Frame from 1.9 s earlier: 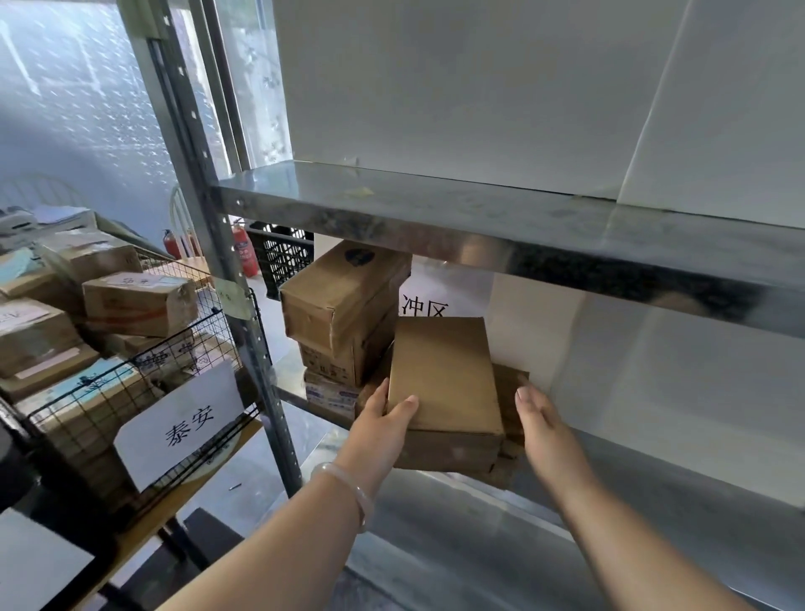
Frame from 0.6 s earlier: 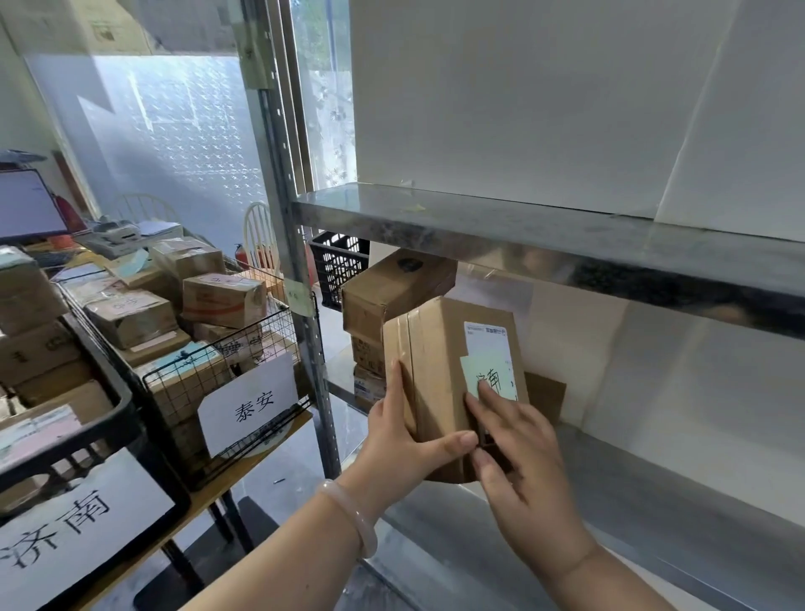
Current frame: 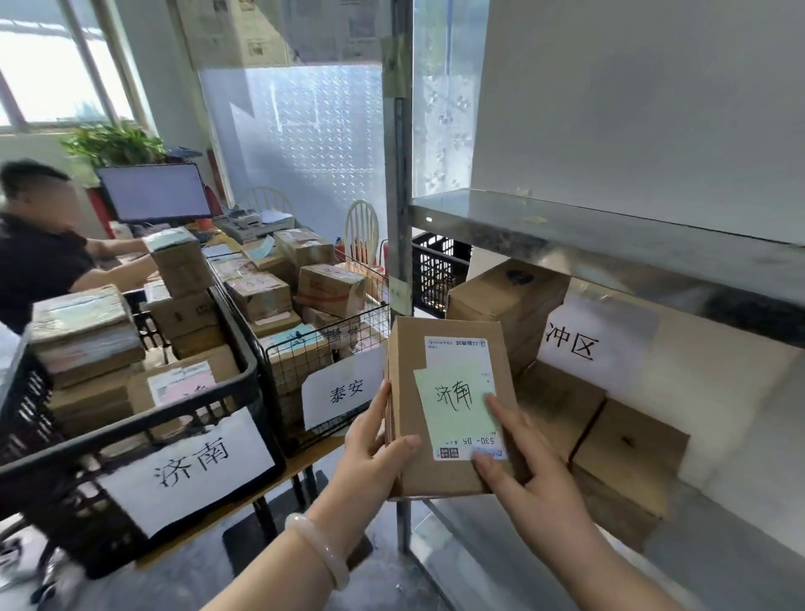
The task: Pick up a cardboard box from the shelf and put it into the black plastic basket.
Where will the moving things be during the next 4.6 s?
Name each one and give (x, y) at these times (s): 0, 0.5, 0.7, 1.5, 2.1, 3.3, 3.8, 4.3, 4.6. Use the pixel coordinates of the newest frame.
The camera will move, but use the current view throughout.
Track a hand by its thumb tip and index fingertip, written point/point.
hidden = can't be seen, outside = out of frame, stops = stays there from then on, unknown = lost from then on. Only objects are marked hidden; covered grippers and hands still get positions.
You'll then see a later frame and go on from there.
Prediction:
flat cardboard box with green note: (453, 406) (273, 371) (214, 350) (103, 384) (113, 412) (93, 406) (98, 427) (66, 414) (66, 414)
left hand: (424, 440)/(391, 380) (243, 391)/(175, 340) (168, 364)/(105, 313) (50, 384)/(16, 350) (48, 410)/(18, 377) (6, 363)/(0, 358) (39, 401)/(13, 381) (144, 352)/(129, 305) (309, 339)/(310, 289)
right hand: (474, 456)/(484, 398) (277, 400)/(283, 344) (206, 375)/(217, 319) (74, 381)/(88, 344) (96, 356)/(101, 336) (79, 356)/(81, 351) (78, 385)/(95, 364) (147, 361)/(159, 309) (307, 358)/(324, 302)

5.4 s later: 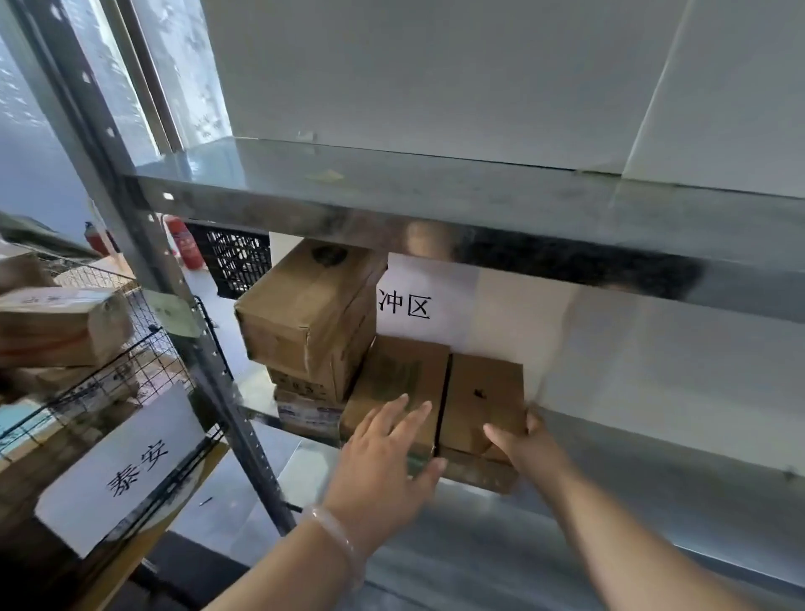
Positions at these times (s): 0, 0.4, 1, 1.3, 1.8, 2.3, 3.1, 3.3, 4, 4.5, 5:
taped cardboard box with green note: (482, 416) (530, 410) (577, 440) (537, 449) (419, 510) (92, 547) outside outside outside stops
cardboard box with green tape: (396, 384) (396, 384) (396, 384) (396, 384) (396, 384) (396, 384) (396, 384) (396, 384) (396, 384) (396, 384) (399, 401)
left hand: (444, 454)/(430, 393) (507, 429)/(472, 372) (586, 462)/(516, 399) (531, 479)/(481, 430) (417, 554)/(360, 469) outside outside outside outside (223, 449)/(215, 363) (360, 466)/(347, 410)
right hand: (482, 431)/(510, 416) (534, 440)/(540, 413) (590, 469)/(607, 400) (605, 507)/(578, 406) outside/(442, 462) outside/(136, 488) outside outside outside (271, 467)/(297, 383) (394, 414)/(420, 417)

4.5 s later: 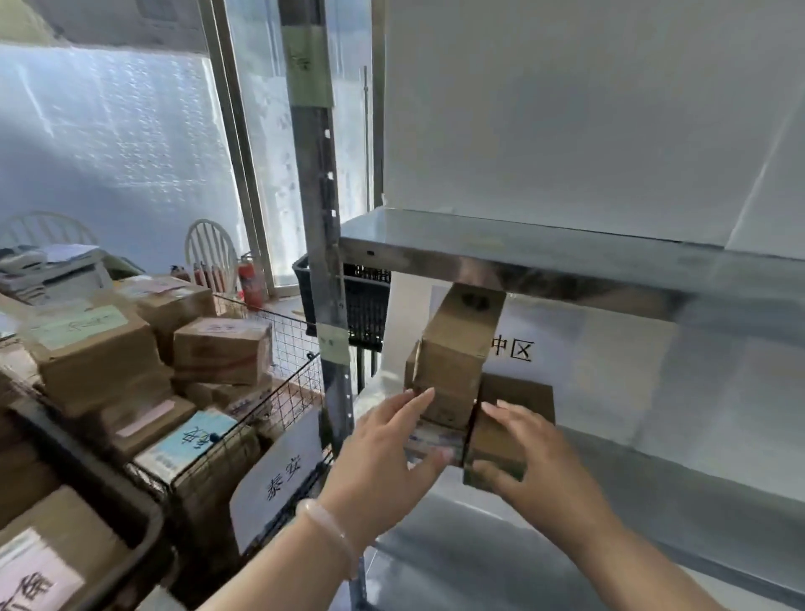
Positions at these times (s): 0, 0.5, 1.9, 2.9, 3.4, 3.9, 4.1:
cardboard box with green tape: (509, 422) (510, 435) (627, 454) (508, 498) (161, 521) outside outside
left hand: (447, 444)/(431, 378) (524, 476)/(500, 430) (629, 481)/(629, 480) (540, 563)/(456, 495) outside outside outside
right hand: (471, 465)/(480, 400) (520, 442)/(534, 450) (716, 479)/(678, 454) (574, 560)/(584, 482) (304, 571)/(290, 476) outside outside

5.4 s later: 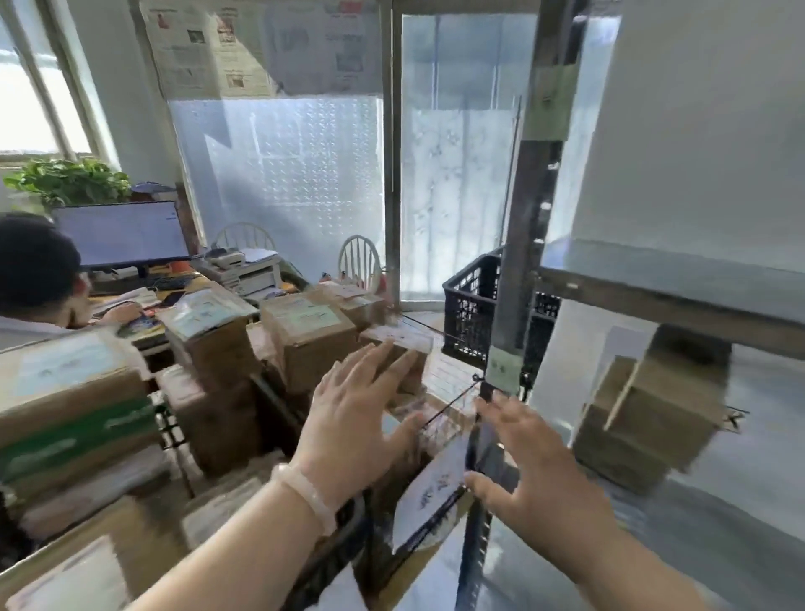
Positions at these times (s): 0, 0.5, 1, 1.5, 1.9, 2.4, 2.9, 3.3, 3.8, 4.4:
long cardboard box with pink note: (673, 393) (673, 393) (701, 420) (625, 445) (526, 450) (308, 466) (241, 477) (236, 492) stops
worn cardboard box with blue note: (619, 441) (619, 441) (619, 441) (619, 441) (619, 441) (619, 441) (619, 441) (619, 441) (619, 441) (640, 416)
left hand: (423, 412)/(411, 343) (752, 407)/(692, 340) (721, 424)/(691, 395) (709, 508)/(609, 441) (613, 522)/(490, 447) (236, 520)/(193, 480) (155, 527)/(137, 485) (277, 491)/(253, 434) (560, 465)/(538, 401) (707, 441)/(641, 384)
right hand: (463, 476)/(482, 399) (731, 510)/(740, 446) (784, 487)/(792, 435) (723, 556)/(696, 444) (630, 598)/(604, 458) (336, 531)/(333, 431) (218, 566)/(252, 478) (305, 520)/(311, 441) (569, 488)/(584, 420) (776, 535)/(785, 472)

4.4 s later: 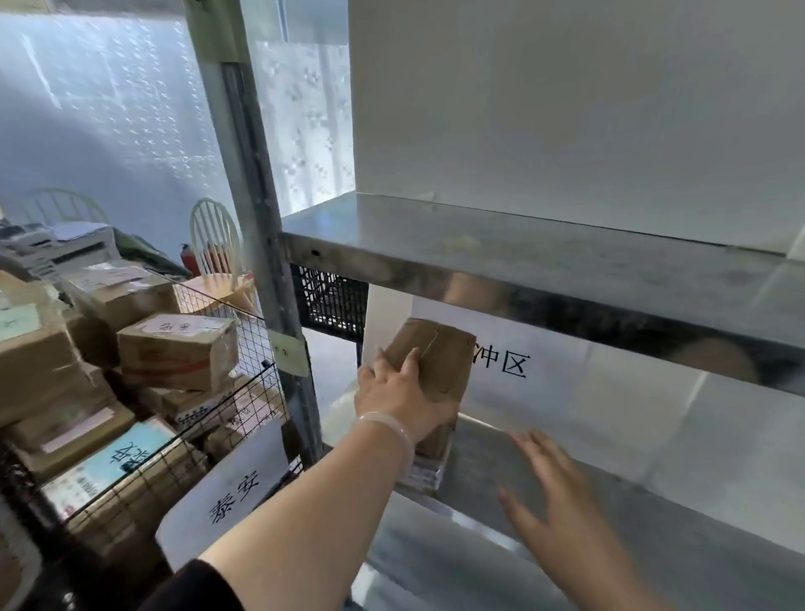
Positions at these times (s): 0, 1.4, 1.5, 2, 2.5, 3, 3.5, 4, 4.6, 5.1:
worn cardboard box with blue note: (425, 378) (195, 469) (137, 481) outside outside outside outside outside outside outside
left hand: (458, 401)/(415, 348) (128, 547)/(35, 500) outside unknown
right hand: (493, 489)/(505, 424) outside/(160, 478) outside/(67, 491) outside unknown

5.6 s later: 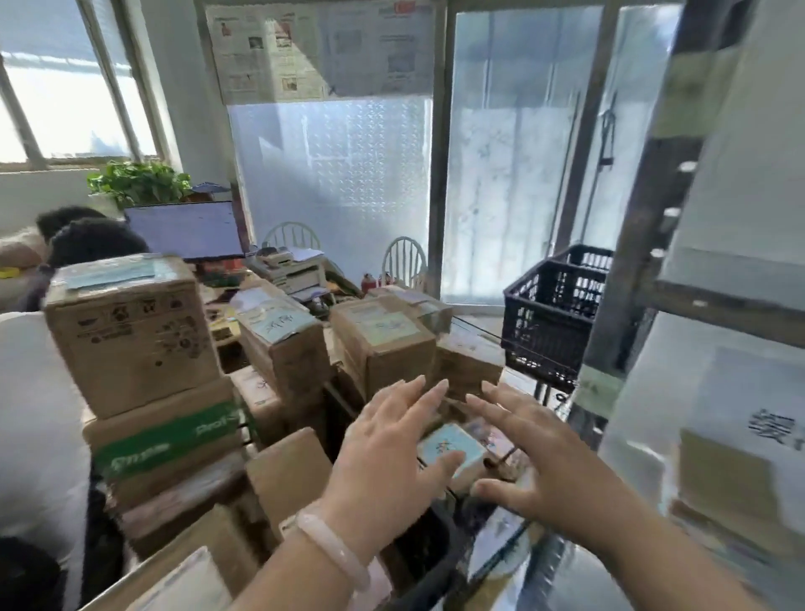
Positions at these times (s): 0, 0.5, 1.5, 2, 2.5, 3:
small box with printed white tape and pink note: (729, 498) (729, 498) (783, 517) (709, 504) (544, 483) (375, 444)
left hand: (465, 444)/(446, 369) (768, 527)/(746, 449) (742, 528)/(737, 532) (770, 564)/(634, 502) (573, 557)/(446, 511) (312, 599)/(289, 552)
right hand: (472, 492)/(468, 398) outside outside outside/(794, 510) (638, 609)/(621, 502) (420, 522)/(408, 439)

